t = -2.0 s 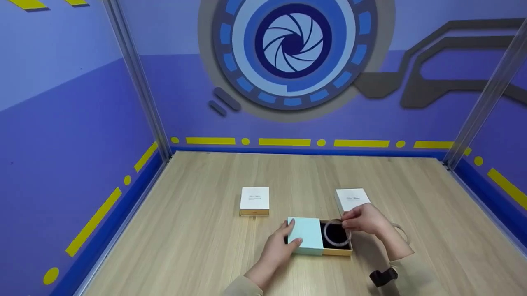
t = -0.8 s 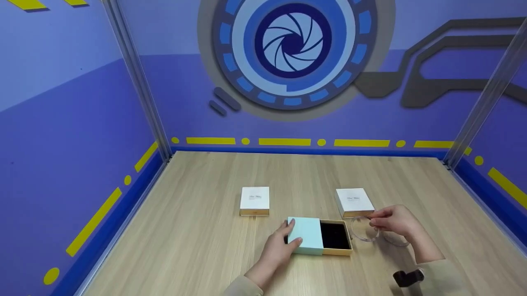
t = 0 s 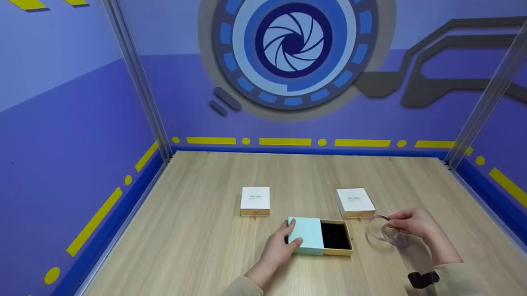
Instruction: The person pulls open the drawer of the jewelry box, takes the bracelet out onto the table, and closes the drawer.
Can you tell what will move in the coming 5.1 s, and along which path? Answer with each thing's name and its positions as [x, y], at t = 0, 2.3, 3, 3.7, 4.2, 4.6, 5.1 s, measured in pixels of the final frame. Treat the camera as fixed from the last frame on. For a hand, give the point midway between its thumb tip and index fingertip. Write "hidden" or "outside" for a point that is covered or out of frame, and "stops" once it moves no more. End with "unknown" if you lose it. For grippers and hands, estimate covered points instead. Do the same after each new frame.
dark purple translucent bracelet: [382, 229] [425, 233] stops
right hand: [392, 223] [434, 232] [435, 236] [434, 237] [435, 237] [436, 231] [416, 222]

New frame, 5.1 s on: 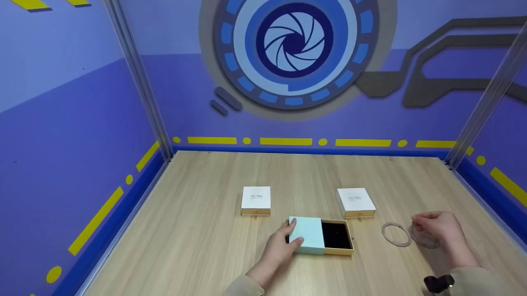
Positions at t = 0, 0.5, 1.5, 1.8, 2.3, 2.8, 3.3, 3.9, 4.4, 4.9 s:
right hand: [416, 221] [394, 223] [366, 233] [361, 235] [355, 236] [351, 235] [350, 236] [348, 236] stops

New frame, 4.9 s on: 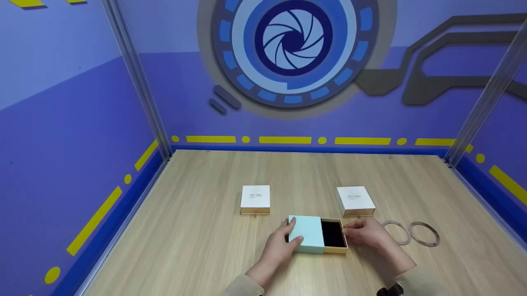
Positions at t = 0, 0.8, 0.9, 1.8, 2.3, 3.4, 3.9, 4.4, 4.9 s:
right hand: [345, 234] [342, 234] [341, 234] [336, 234] [335, 234] [328, 233] stops

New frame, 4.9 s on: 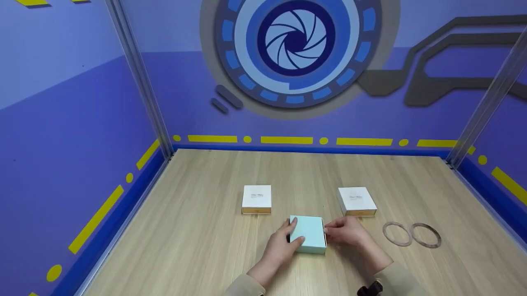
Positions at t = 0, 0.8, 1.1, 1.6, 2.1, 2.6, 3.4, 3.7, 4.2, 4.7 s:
light blue jewelry box with drawer: [307, 234] [308, 234] [307, 234] [307, 233] [307, 231] [308, 230] [306, 229] [305, 228] [301, 214] [297, 201]
right hand: [326, 233] [324, 231] [324, 226] [324, 224] [330, 225] [328, 231] [320, 231] [320, 228] [317, 214] [313, 203]

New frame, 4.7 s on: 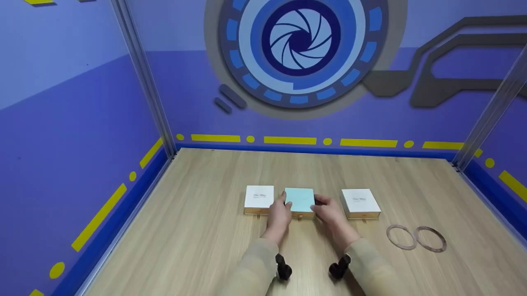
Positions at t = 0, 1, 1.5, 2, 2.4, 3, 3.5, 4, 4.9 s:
white jewelry box with drawer: [361, 203] [361, 203] [361, 203] [358, 205] [350, 214] [343, 223] [335, 231] [324, 239] [316, 245]
left hand: [290, 199] [292, 196] [319, 190] [338, 206] [336, 211] [332, 216] [323, 224] [312, 232] [305, 237]
right hand: [316, 204] [328, 195] [372, 188] [370, 202] [361, 209] [357, 219] [347, 228] [336, 236] [329, 241]

